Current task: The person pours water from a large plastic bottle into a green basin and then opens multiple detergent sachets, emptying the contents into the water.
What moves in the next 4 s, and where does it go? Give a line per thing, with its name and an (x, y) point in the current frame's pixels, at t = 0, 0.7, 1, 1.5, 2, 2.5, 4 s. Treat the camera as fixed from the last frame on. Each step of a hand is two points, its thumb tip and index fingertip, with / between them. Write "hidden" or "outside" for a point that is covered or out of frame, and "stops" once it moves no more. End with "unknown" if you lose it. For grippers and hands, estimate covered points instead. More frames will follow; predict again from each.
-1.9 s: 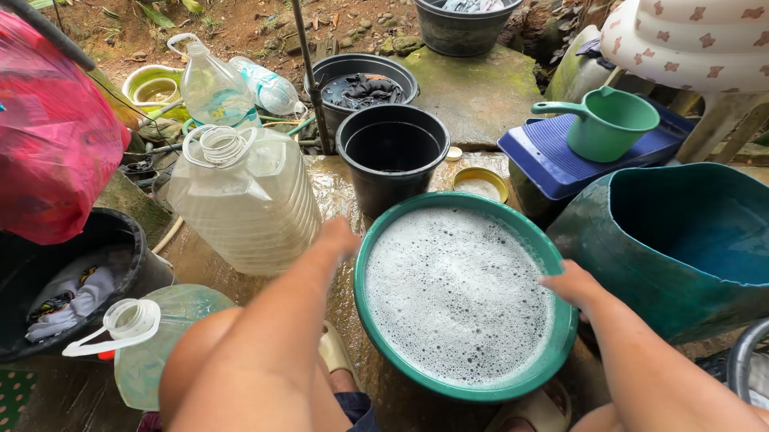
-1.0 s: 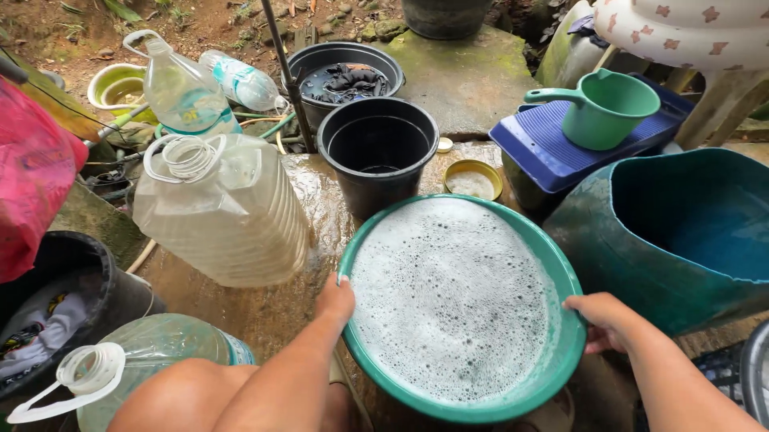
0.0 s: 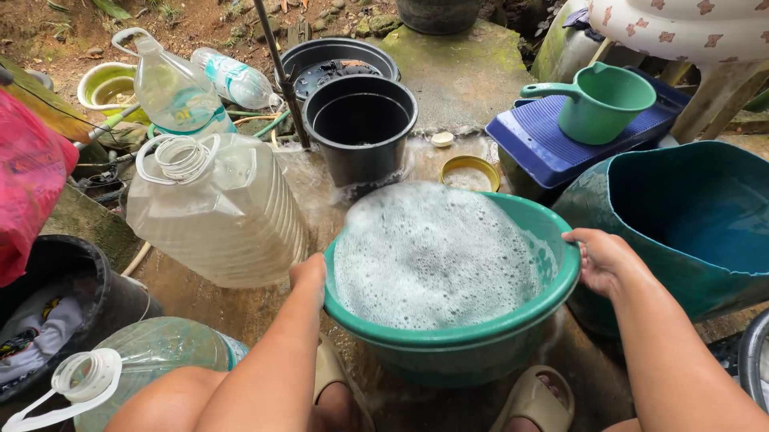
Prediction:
green plastic basin: (449, 286) (436, 269) (448, 268) (484, 234) (445, 226) (450, 223) (459, 264)
left hand: (321, 263)/(319, 270) (320, 265)/(322, 267) (336, 287)/(333, 287) (396, 309)/(393, 307) (379, 271)/(365, 260) (375, 274)/(358, 261) (215, 229)/(208, 237)
right hand: (564, 235)/(571, 246) (527, 201)/(532, 208) (523, 183)/(527, 189) (498, 174)/(503, 158) (418, 212)/(411, 174) (465, 188)/(467, 155) (265, 302)/(261, 270)

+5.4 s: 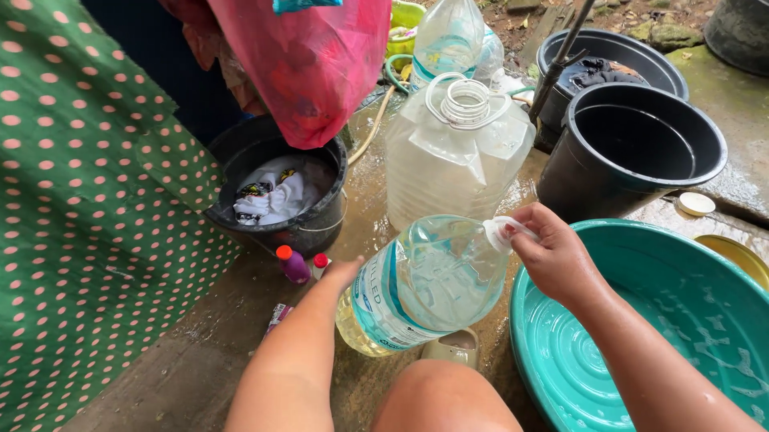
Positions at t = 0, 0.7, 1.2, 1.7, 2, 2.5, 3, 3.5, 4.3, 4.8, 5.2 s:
large distilled water bottle with teal label: (418, 283) (459, 293) (529, 295) (542, 307) (553, 314) (551, 316) (548, 315) (547, 327) (564, 334) (501, 302) (444, 303)
left hand: (362, 258)/(344, 269) (369, 249)/(380, 269) (438, 215)/(404, 223) (454, 215)/(420, 223) (465, 215)/(431, 225) (479, 217)/(442, 228) (470, 217)/(434, 225) (475, 226)/(436, 232) (482, 231)/(446, 234) (391, 248)/(402, 261) (363, 278)/(378, 295)
right hand: (509, 232)/(509, 230) (593, 277)/(592, 270) (714, 341)/(727, 338) (726, 373)/(739, 374) (730, 382)/(745, 383) (717, 388)/(735, 388) (711, 378)/(726, 374) (705, 395)/(715, 386) (738, 409)/(748, 397) (671, 306)/(659, 295) (557, 282)/(544, 272)

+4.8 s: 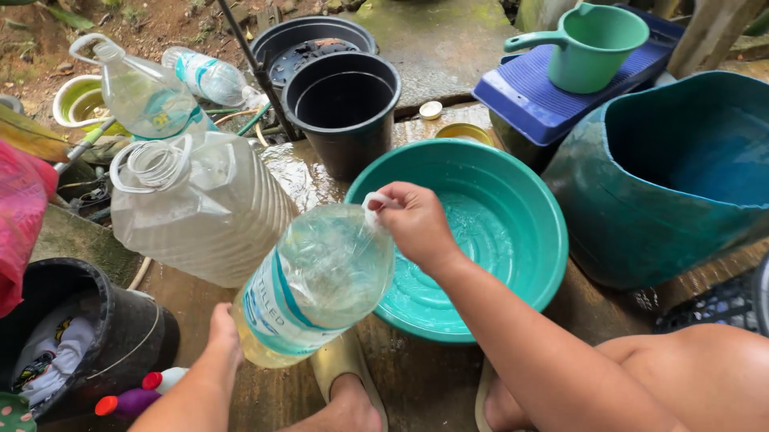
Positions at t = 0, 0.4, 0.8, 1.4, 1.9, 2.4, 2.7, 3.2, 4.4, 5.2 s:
green plastic basin: (457, 240) (457, 240) (457, 240) (457, 240) (458, 244) (434, 255) (461, 216) (382, 150) (452, 126) (438, 226)
large distilled water bottle with teal label: (315, 284) (278, 317) (238, 334) (215, 346) stops
left hand: (229, 303)/(252, 303) (229, 346)/(257, 346) (222, 326)/(240, 330) (229, 209)/(217, 231) (372, 234)/(364, 236) (327, 182)/(312, 203) (372, 291)/(369, 296) (396, 245)/(405, 246) (315, 181)/(306, 167) (348, 233)/(334, 224)
right hand: (382, 211)/(371, 208) (302, 252)/(291, 250) (204, 299)/(192, 296) (337, 248)/(332, 220) (543, 261)/(577, 223) (550, 240)/(547, 242) (574, 173)/(585, 133) (545, 193)/(553, 133) (536, 215)/(545, 204) (514, 200)/(525, 182)

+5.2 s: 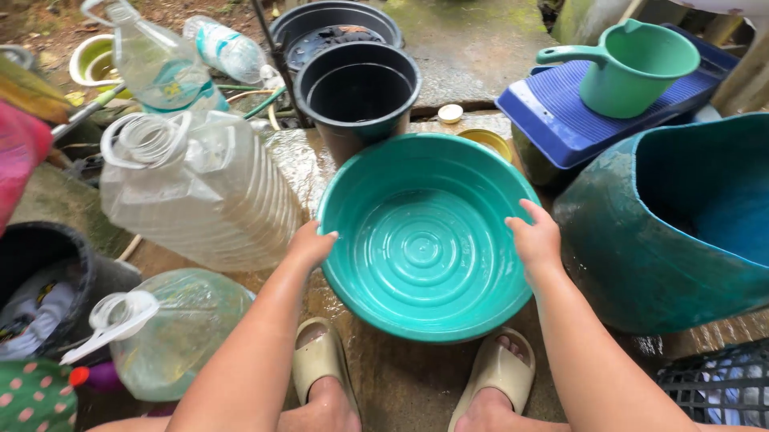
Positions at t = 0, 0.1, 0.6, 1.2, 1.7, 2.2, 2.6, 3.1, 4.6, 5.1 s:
green plastic basin: (429, 238) (453, 230) stops
large distilled water bottle with teal label: (178, 334) (178, 334) (178, 334) (218, 327) (290, 286) (283, 294) (304, 252) (361, 237) (361, 244) (361, 248)
left hand: (335, 234)/(322, 221) (338, 229)/(335, 219) (41, 219)/(75, 235) (157, 272)/(174, 287) (227, 286)/(243, 302) (206, 302)/(234, 310) (189, 257)/(214, 266) (255, 210)/(256, 237) (281, 201)/(262, 230) (286, 201)/(264, 229)
right hand: (512, 222)/(526, 204) (477, 215)/(487, 194) (167, 342)/(147, 301) (161, 323)/(198, 305) (289, 243)/(323, 246) (306, 237)/(334, 246) (374, 203)/(388, 224) (474, 203)/(486, 225) (501, 205)/(503, 228) (501, 208)/(506, 233)

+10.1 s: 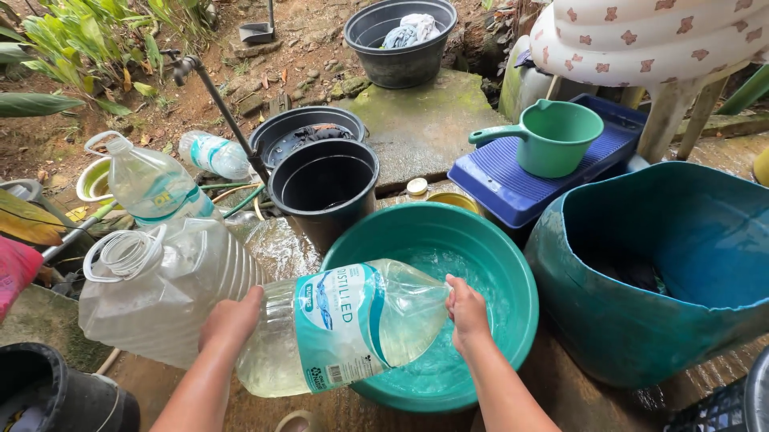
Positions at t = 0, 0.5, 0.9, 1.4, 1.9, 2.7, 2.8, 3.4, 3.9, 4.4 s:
right hand: (450, 278)/(459, 301) (450, 269)/(455, 293) (448, 272)/(447, 289) (445, 282)/(450, 298) (445, 286)/(451, 301) (444, 287)/(451, 302) (444, 287)/(450, 301) (443, 288)/(451, 301) (444, 290)/(452, 302) (444, 296)/(451, 306)

